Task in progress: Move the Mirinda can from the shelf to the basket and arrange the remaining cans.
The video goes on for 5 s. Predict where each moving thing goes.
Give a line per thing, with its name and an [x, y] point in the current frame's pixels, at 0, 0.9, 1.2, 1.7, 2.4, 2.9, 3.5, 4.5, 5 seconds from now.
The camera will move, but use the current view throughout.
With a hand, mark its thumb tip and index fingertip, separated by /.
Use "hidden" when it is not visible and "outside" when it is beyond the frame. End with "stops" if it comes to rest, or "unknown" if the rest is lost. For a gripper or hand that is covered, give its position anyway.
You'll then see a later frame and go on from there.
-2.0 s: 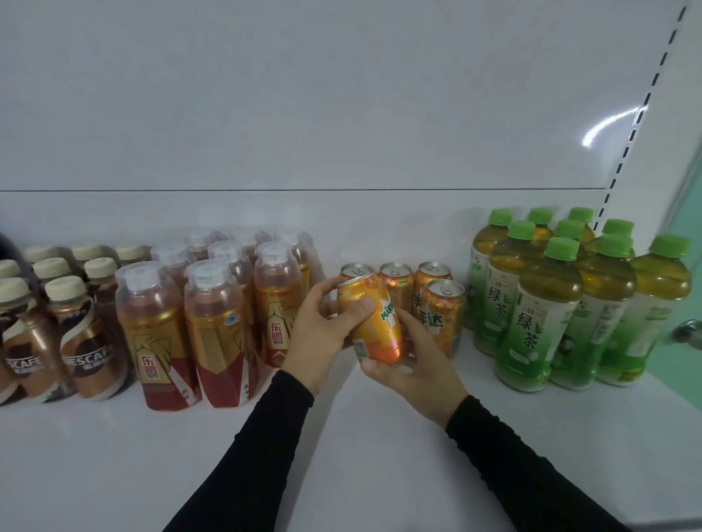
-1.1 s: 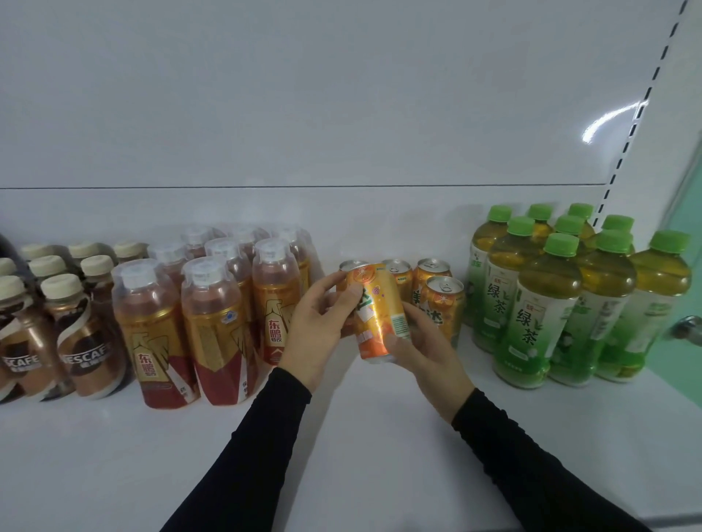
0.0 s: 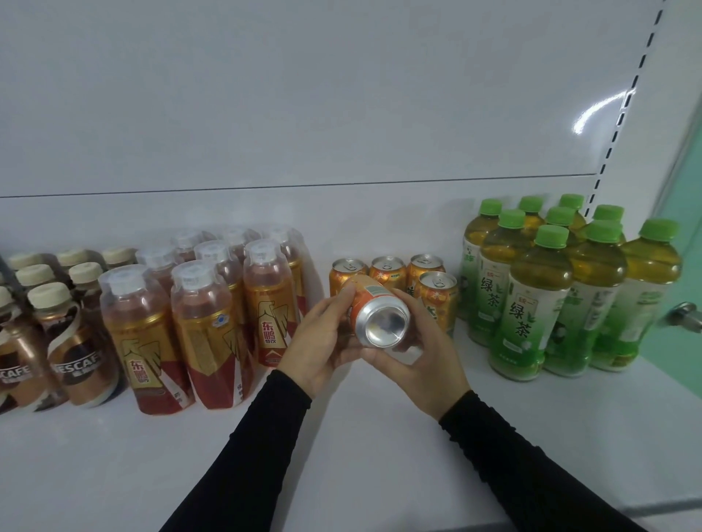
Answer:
orange Mirinda can: [377, 314] [368, 304] [368, 306] [358, 303] [367, 297] [387, 301] [375, 307] [360, 316] [391, 308]
left hand: [355, 286]/[363, 298] [357, 288]/[340, 270] [351, 288]/[349, 273] [339, 289]/[361, 294] [347, 291]/[339, 265] [395, 334]/[376, 273] [382, 315]/[364, 268] [368, 333]/[338, 281] [401, 292]/[387, 261]
right hand: [362, 349]/[388, 291] [362, 357]/[389, 293] [362, 359]/[388, 291] [366, 345]/[385, 292] [368, 351]/[394, 286] [372, 348]/[396, 296] [363, 350]/[380, 302] [357, 398]/[375, 354] [415, 362]/[419, 337]

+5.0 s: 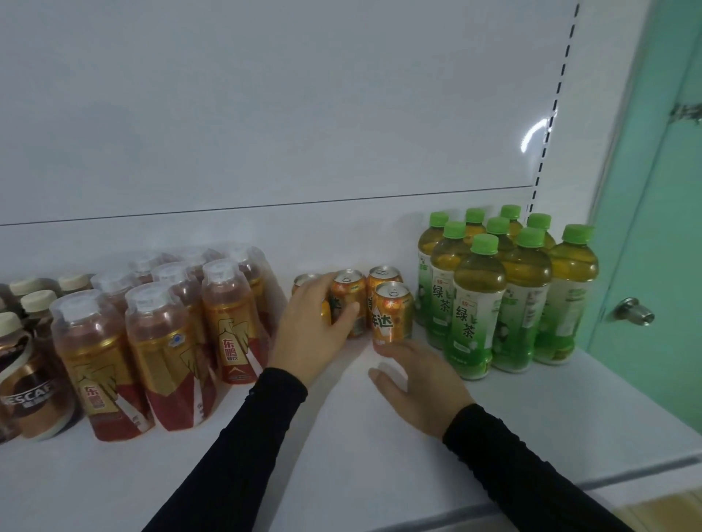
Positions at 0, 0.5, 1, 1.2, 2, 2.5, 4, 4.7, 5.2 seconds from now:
orange Mirinda can: [392, 314] [393, 319] [341, 329] [324, 334] [332, 336] [328, 340] [326, 338] [331, 337] [332, 336]
left hand: [354, 303]/[340, 274] [412, 328]/[386, 293] [362, 327]/[327, 294] [343, 324]/[312, 301] [321, 326]/[310, 304] [318, 322]/[305, 305] [313, 320]/[299, 299] [309, 319]/[299, 300] [314, 319]/[315, 301]
right hand: [369, 369]/[375, 345] [423, 367]/[428, 345] [333, 380]/[360, 319] [328, 371]/[344, 327] [331, 372]/[346, 331] [326, 393]/[340, 328] [332, 384]/[347, 329] [334, 384]/[347, 336] [333, 373]/[340, 341]

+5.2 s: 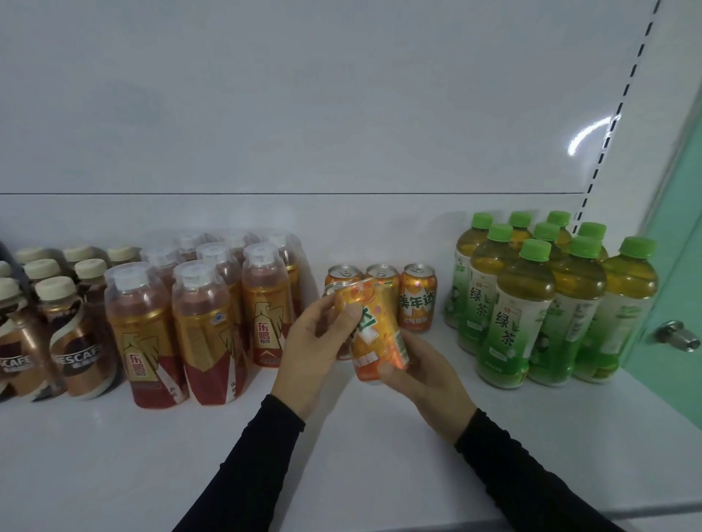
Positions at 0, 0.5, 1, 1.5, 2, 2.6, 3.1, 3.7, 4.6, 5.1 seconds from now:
orange Mirinda can: [372, 329] [393, 336] [382, 331] [399, 318] [407, 321] [412, 310] [435, 333] [601, 484] hidden outside
left hand: [355, 310]/[354, 293] [388, 371]/[385, 308] [390, 335]/[359, 276] [381, 287]/[389, 302] [394, 291]/[393, 304] [413, 312]/[390, 268] [449, 341]/[419, 281] [586, 500]/[549, 405] unknown
right hand: [370, 366]/[375, 335] [375, 377]/[401, 324] [384, 360]/[397, 317] [380, 361]/[417, 297] [391, 364]/[423, 302] [411, 381]/[431, 297] [432, 384]/[452, 314] outside unknown

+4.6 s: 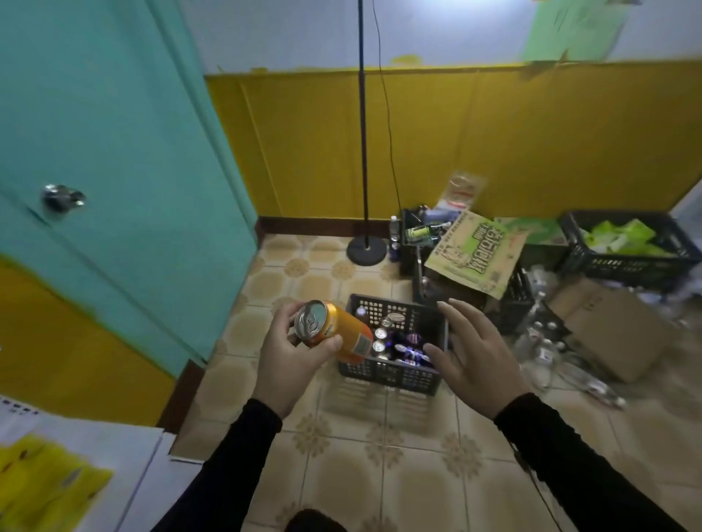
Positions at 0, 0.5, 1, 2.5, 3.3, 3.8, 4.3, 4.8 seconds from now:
orange Mirinda can: [335, 331] [360, 288] [364, 341] [353, 285] hidden hidden hidden hidden
left hand: [338, 340]/[315, 305] [367, 287]/[354, 270] [373, 343]/[362, 333] [349, 252]/[344, 244] outside unknown
right hand: [429, 345]/[440, 307] [404, 309]/[415, 299] [397, 344]/[403, 342] [372, 256]/[381, 248] [158, 192]/[136, 147] unknown

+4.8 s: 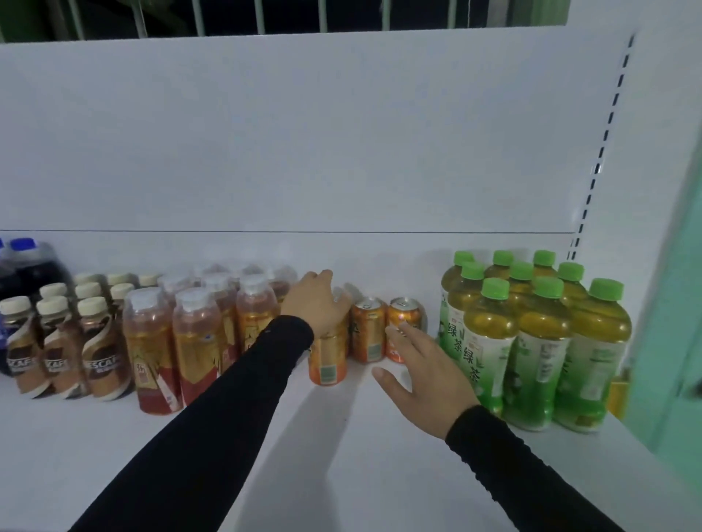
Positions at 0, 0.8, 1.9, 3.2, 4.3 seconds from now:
orange Mirinda can: [337, 307] [332, 285] [344, 355] [340, 360] [340, 353]
left hand: [349, 292]/[328, 275] [343, 266]/[327, 255] [331, 337]/[340, 325] [330, 346]/[325, 325] [324, 336]/[329, 321]
right hand: [377, 368]/[389, 332] [380, 367]/[387, 346] [334, 391]/[346, 360] [320, 399]/[351, 351] [340, 373]/[352, 351]

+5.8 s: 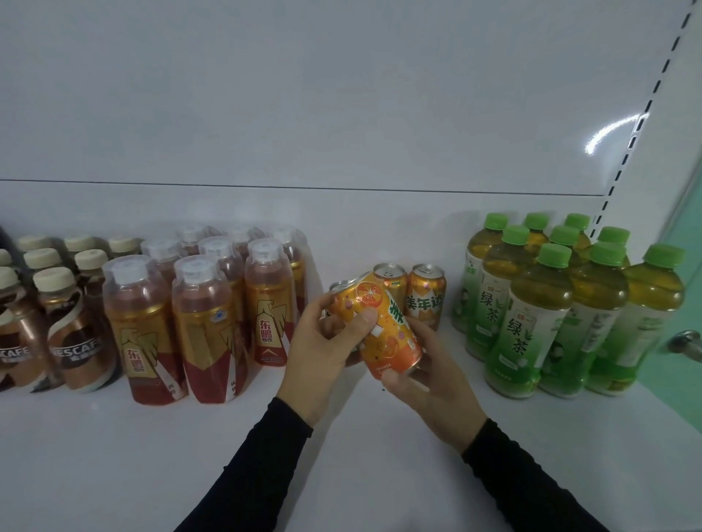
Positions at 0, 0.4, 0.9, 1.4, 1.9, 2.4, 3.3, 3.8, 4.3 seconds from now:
orange Mirinda can: [378, 327] [392, 317] [394, 301] [415, 291] [409, 295] [387, 285] [409, 312] [405, 299] [389, 247]
left hand: [369, 316]/[352, 294] [379, 319]/[364, 284] [380, 291]/[363, 267] [388, 268]/[407, 288] [397, 279]/[407, 296] [380, 271]/[371, 255] [411, 350]/[407, 280] [420, 309]/[406, 250] [396, 225]/[377, 188]
right hand: [379, 373]/[393, 321] [414, 345]/[403, 317] [374, 367]/[420, 291] [389, 325]/[422, 272] [389, 332]/[427, 269] [401, 343]/[413, 278] [395, 354]/[421, 300] [393, 343]/[423, 287] [392, 344]/[408, 309]

